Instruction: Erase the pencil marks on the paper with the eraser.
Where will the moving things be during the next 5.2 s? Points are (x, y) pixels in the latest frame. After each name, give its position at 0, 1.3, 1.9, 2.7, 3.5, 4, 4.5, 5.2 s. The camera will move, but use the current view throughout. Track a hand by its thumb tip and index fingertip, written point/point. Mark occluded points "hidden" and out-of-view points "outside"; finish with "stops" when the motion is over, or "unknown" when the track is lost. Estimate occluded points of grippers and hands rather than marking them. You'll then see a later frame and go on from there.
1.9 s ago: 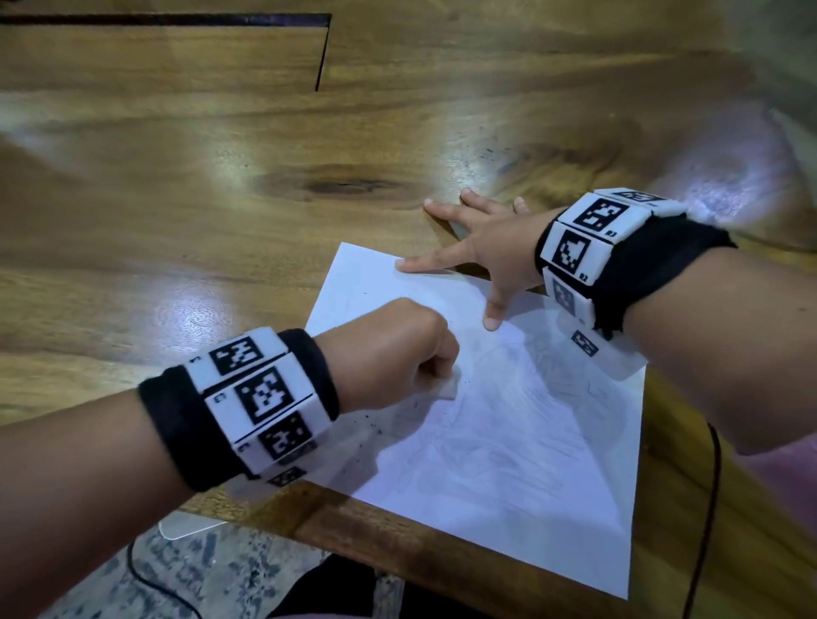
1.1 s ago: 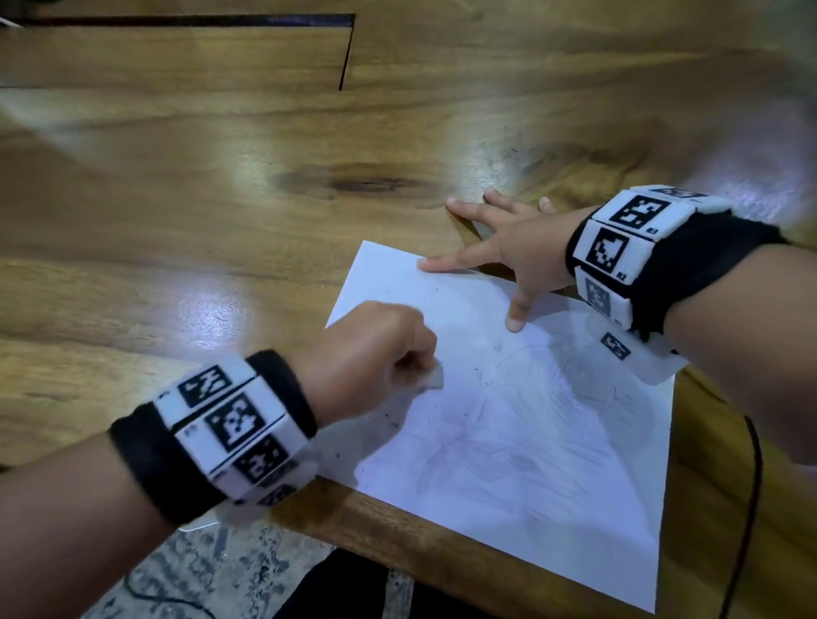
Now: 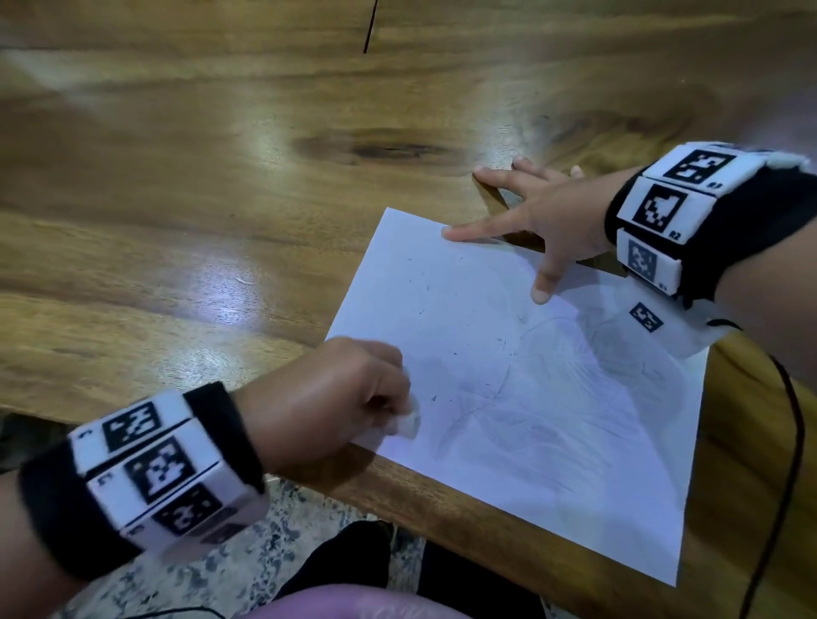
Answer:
small white eraser: (406, 422) (411, 382) (434, 376) (425, 392) (472, 362) (504, 314) (519, 310) (463, 413)
left hand: (406, 418)/(395, 420) (408, 379)/(404, 375) (437, 380)/(422, 373) (428, 396)/(415, 391) (476, 363)/(456, 360) (499, 316)/(499, 307) (517, 308)/(509, 303) (454, 395)/(454, 406)

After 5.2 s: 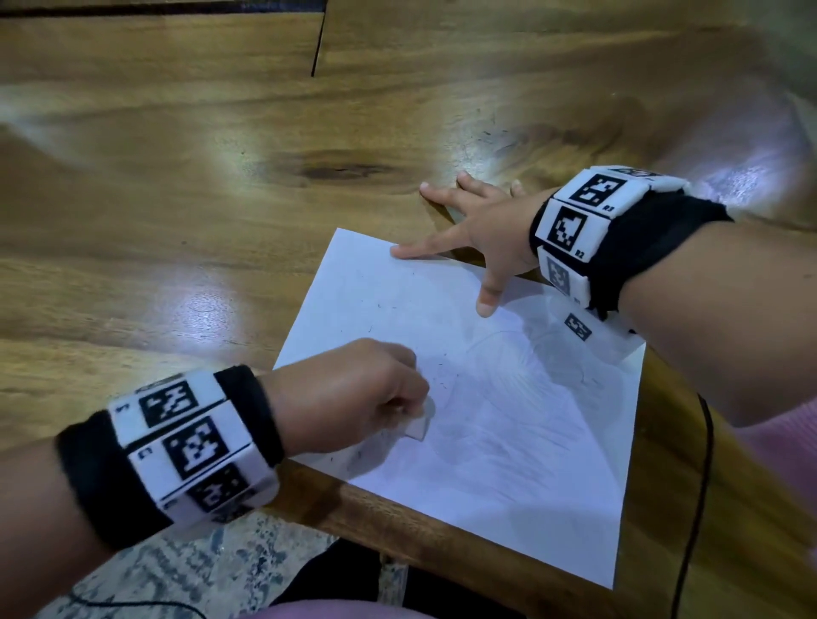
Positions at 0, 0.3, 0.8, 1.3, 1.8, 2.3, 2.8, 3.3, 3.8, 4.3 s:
small white eraser: (415, 425) (426, 368) (415, 316) (421, 328) (417, 381) (423, 385) (434, 357) (430, 365) (405, 396) (382, 422)
white paper sheet with pencil marks: (460, 393) (460, 393) (441, 335) stops
left hand: (406, 408)/(406, 419) (421, 362)/(437, 349) (408, 302)/(451, 283) (426, 320)/(450, 285) (428, 381)/(413, 383) (431, 382)/(418, 387) (432, 355)/(422, 364) (437, 366)/(427, 370) (415, 392)/(403, 396) (385, 415)/(393, 426)
right hand: (483, 314)/(395, 245) (480, 309)/(397, 240) (477, 355)/(470, 230) (503, 354)/(453, 246) (498, 377)/(448, 251) (497, 378)/(447, 250) (498, 380)/(447, 250) (497, 393)/(446, 252) stops

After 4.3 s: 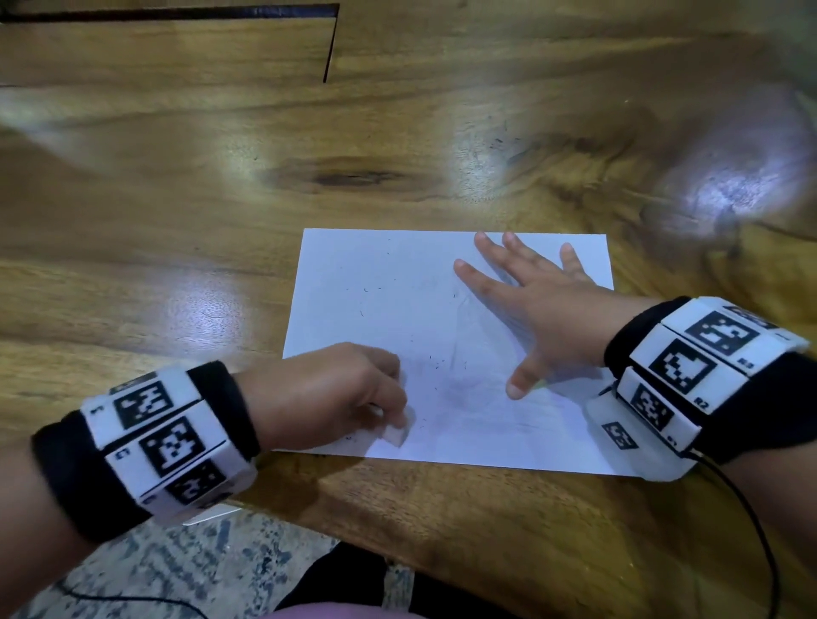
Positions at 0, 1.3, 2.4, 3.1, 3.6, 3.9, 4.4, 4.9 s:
small white eraser: (394, 431) (455, 270) (451, 322) (479, 291) (482, 279) (472, 301) (446, 312) (478, 284)
left hand: (397, 424)/(405, 435) (448, 273)/(450, 266) (441, 316)/(441, 318) (485, 294)/(474, 286) (491, 282)/(480, 273) (476, 301)/(468, 293) (445, 310)/(440, 305) (486, 287)/(477, 275)
right hand: (508, 402)/(461, 260) (501, 404)/(481, 245) (507, 391)/(513, 240) (523, 390)/(544, 247) stops

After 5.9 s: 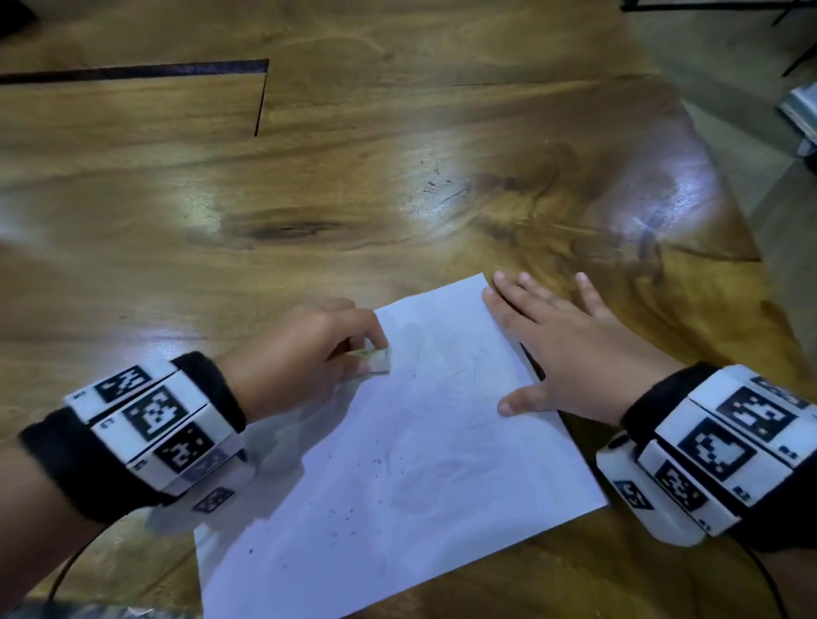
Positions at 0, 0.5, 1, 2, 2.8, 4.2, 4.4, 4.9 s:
small white eraser: (377, 361) (387, 338) (409, 352) (418, 309) (394, 369) (397, 423) (411, 310) (429, 318)
left hand: (372, 365)/(384, 351) (384, 341)/(396, 326) (412, 351)/(410, 340) (407, 306)/(411, 304) (392, 366)/(389, 361) (385, 421)/(370, 423) (415, 311)/(408, 305) (436, 319)/(423, 312)
right hand: (487, 406)/(486, 277) (471, 404)/(458, 277) stops

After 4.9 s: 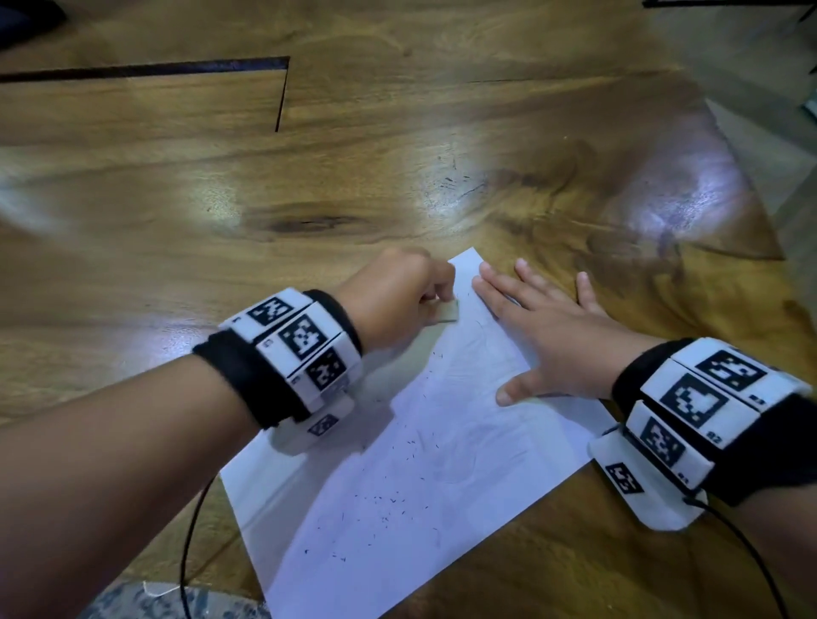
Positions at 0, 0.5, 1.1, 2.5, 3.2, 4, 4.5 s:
small white eraser: (446, 311) (452, 321) (420, 336) (440, 359) (415, 454) (437, 464) (442, 469)
white paper sheet with pencil marks: (408, 430) (408, 430) (422, 392) (386, 388) stops
left hand: (452, 313)/(440, 306) (460, 317)/(446, 317) (419, 334)/(426, 322) (452, 360)/(436, 356) (414, 454)/(409, 460) (439, 458)/(432, 468) (444, 452)/(446, 464)
right hand: (487, 405)/(472, 277) (487, 405)/(473, 278) (491, 347)/(485, 242) (465, 409)/(472, 273) stops

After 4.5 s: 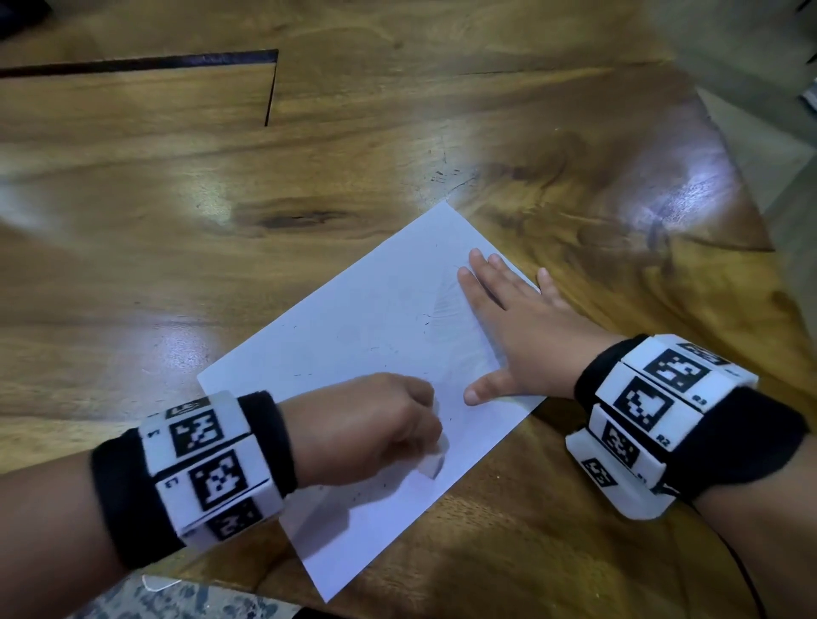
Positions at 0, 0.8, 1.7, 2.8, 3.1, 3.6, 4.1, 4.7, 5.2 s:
small white eraser: (431, 462) (375, 352) (396, 242) (389, 256) (393, 294) (380, 279) (388, 255) (417, 293) (412, 254)
white paper sheet with pencil marks: (375, 382) (377, 397) (377, 405) stops
left hand: (433, 445)/(435, 457) (382, 348)/(389, 344) (401, 240)/(398, 231) (383, 255)/(388, 247) (381, 290)/(390, 289) (374, 275)/(379, 269) (383, 251)/(387, 246) (412, 294)/(415, 297) (407, 253)/(415, 246)
right hand: (455, 400)/(462, 268) (463, 399)/(435, 268) (453, 355)/(426, 241) (461, 359)/(402, 234) (460, 359)/(403, 233) (461, 359)/(402, 234) (462, 356)/(403, 231) (462, 358)/(403, 237) (468, 338)/(428, 240)

